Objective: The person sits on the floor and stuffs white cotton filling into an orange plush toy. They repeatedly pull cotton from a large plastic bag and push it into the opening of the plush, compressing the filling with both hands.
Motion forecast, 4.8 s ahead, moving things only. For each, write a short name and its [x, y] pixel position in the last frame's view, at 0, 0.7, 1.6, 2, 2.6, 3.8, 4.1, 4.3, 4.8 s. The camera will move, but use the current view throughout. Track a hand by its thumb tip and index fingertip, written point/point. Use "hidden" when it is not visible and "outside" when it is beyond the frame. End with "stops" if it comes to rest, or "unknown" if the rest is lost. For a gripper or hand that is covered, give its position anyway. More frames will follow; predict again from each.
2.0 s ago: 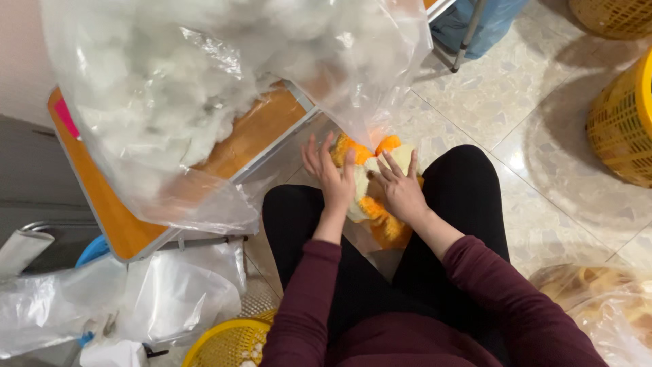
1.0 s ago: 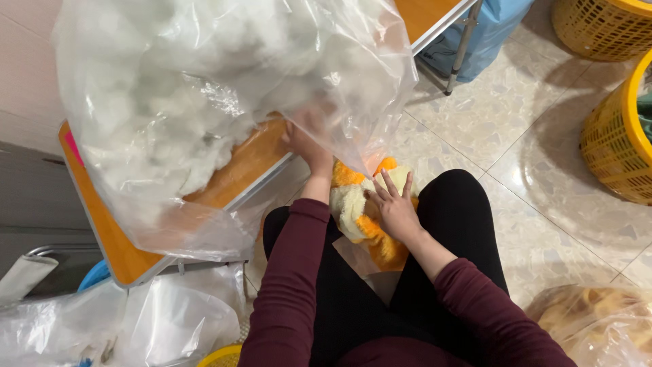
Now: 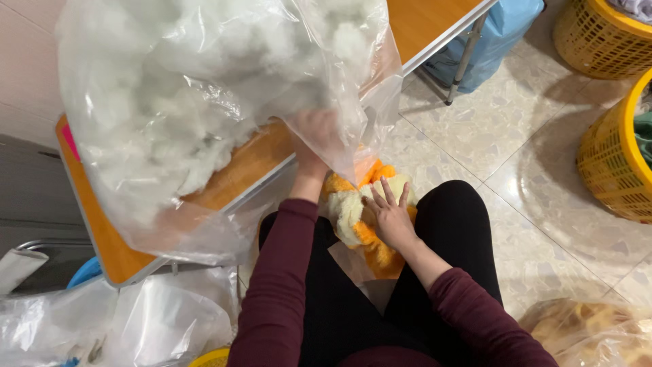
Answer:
small white cotton tuft: hidden [298, 143] [369, 217] hidden hidden hidden hidden hidden hidden
left hand: [337, 127]/[335, 115] [299, 155]/[290, 139] [373, 237]/[361, 205] [365, 232]/[361, 215] [340, 216]/[313, 190] [359, 227]/[328, 195] [355, 208]/[331, 189] [328, 195]/[302, 180] [239, 117]/[200, 104]
right hand: [382, 220]/[365, 197] [378, 228]/[363, 198] [372, 236]/[368, 202] [377, 232]/[364, 204] [375, 241]/[355, 217] [372, 241]/[358, 213] [378, 230]/[366, 199] stops

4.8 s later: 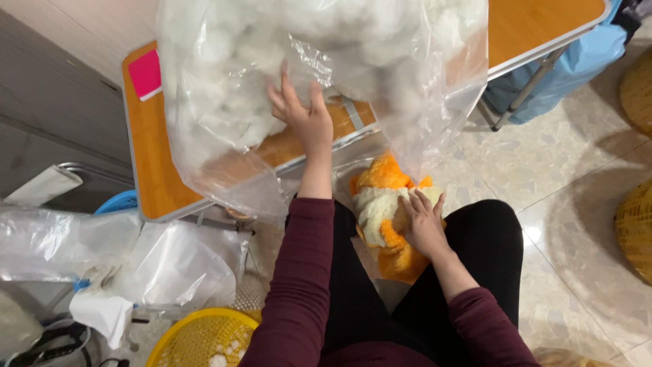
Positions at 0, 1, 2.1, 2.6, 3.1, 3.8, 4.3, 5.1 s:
left hand: [317, 87]/[286, 67] [368, 180]/[349, 156] [399, 236]/[398, 225] [383, 215]/[379, 187] [389, 221]/[386, 192] [390, 223]/[372, 191] [384, 221]/[371, 188] [396, 225]/[379, 194]
right hand: [403, 231]/[403, 196] [401, 243]/[400, 204] [410, 234]/[399, 205] [408, 243]/[390, 217] [406, 239]/[393, 210] [409, 237]/[399, 207] [414, 234]/[415, 201] [408, 233]/[410, 202]

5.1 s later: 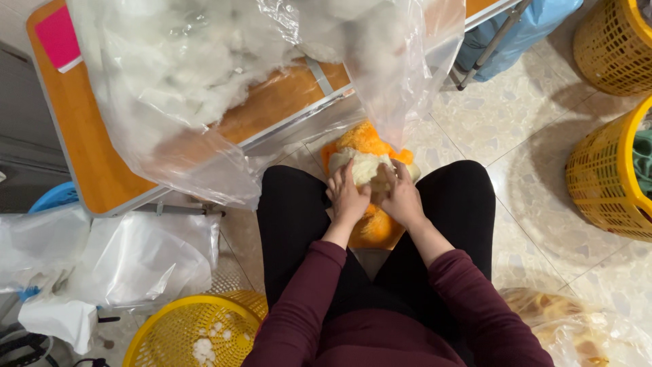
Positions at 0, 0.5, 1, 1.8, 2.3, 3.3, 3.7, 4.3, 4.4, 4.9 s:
left hand: [368, 190]/[350, 159] [360, 193]/[348, 158] [349, 181]/[344, 153] [363, 182]/[345, 145] [358, 180]/[327, 142] [366, 198]/[343, 161] [352, 189]/[335, 161] [359, 184]/[354, 183] [358, 180]/[354, 181] [367, 181]/[359, 176]
right hand: [383, 196]/[383, 165] [382, 203]/[373, 171] [379, 208]/[364, 171] [374, 203]/[368, 175] [370, 205]/[368, 175] [380, 198]/[382, 162] [384, 196]/[381, 167] [382, 197]/[387, 170] [381, 195]/[387, 168] [380, 196]/[393, 162]

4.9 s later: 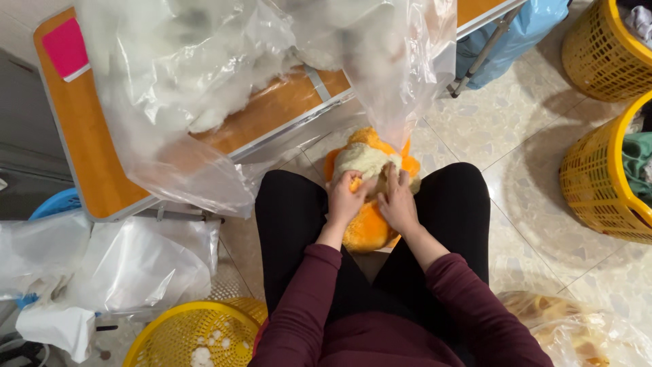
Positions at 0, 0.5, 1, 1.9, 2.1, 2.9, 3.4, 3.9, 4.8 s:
small white cotton tuft: hidden hidden hidden hidden hidden hidden [279, 64] [340, 133] hidden
left hand: [367, 181]/[359, 177] [354, 185]/[344, 178] [358, 184]/[349, 175] [354, 177]/[347, 175] [353, 176]/[349, 174] [329, 129]/[307, 108] [317, 83]/[288, 65] [341, 154]/[342, 153] [358, 179]/[346, 145]
right hand: [381, 195]/[393, 162] [371, 202]/[377, 169] [379, 201]/[383, 169] [394, 187]/[388, 175] [390, 192]/[382, 166] [383, 193]/[375, 164] [387, 190]/[379, 164] [377, 194]/[380, 165] [378, 196]/[369, 173]

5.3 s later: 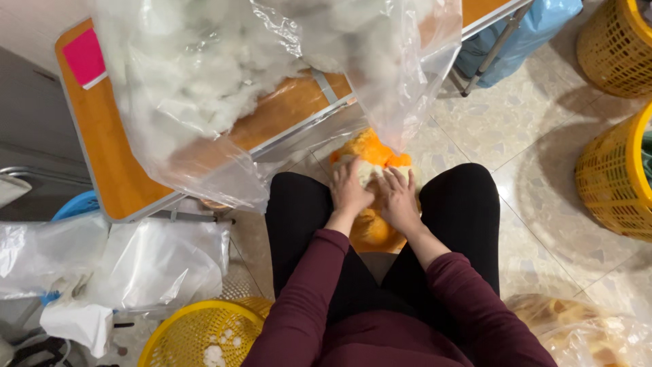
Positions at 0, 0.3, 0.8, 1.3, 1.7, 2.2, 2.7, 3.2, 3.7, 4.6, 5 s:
large white cotton clump: hidden hidden hidden hidden [209, 118] [209, 118] [228, 117] [280, 118] [297, 134] [319, 146] [372, 187]
left hand: [369, 188]/[357, 158] [353, 188]/[350, 164] [350, 187]/[350, 169] [337, 158]/[309, 141] [263, 109]/[228, 106] [323, 134]/[287, 120] [284, 126]/[253, 119] [337, 148]/[310, 132] [349, 163]/[341, 151] [327, 155]/[326, 147] [369, 197]/[372, 186]
right hand: [385, 203]/[378, 176] [377, 205]/[370, 181] [378, 210]/[367, 186] [367, 203]/[374, 173] [367, 201]/[375, 172] [369, 203]/[376, 173] [370, 202]/[377, 172] [370, 201]/[377, 172] [372, 199]/[378, 171] [374, 201]/[383, 171] [381, 199]/[385, 174]

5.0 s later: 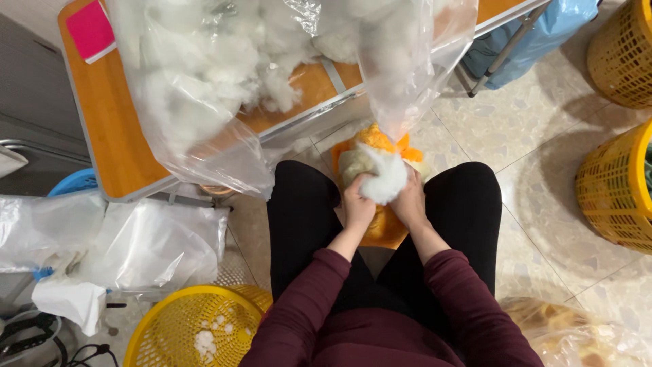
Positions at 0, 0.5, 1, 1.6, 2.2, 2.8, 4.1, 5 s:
left hand: [374, 188]/[378, 177] [383, 193]/[385, 179] [364, 193]/[347, 151] [363, 185]/[348, 156] [368, 177]/[364, 175] [365, 177]/[363, 175] [350, 177]/[353, 177] [357, 177]/[358, 179]
right hand: [385, 191]/[391, 167] [394, 196]/[389, 168] [385, 202]/[375, 174] [380, 200]/[383, 172] [379, 188]/[387, 171] [377, 199]/[398, 162] [381, 183]/[404, 147] [382, 187]/[399, 162]

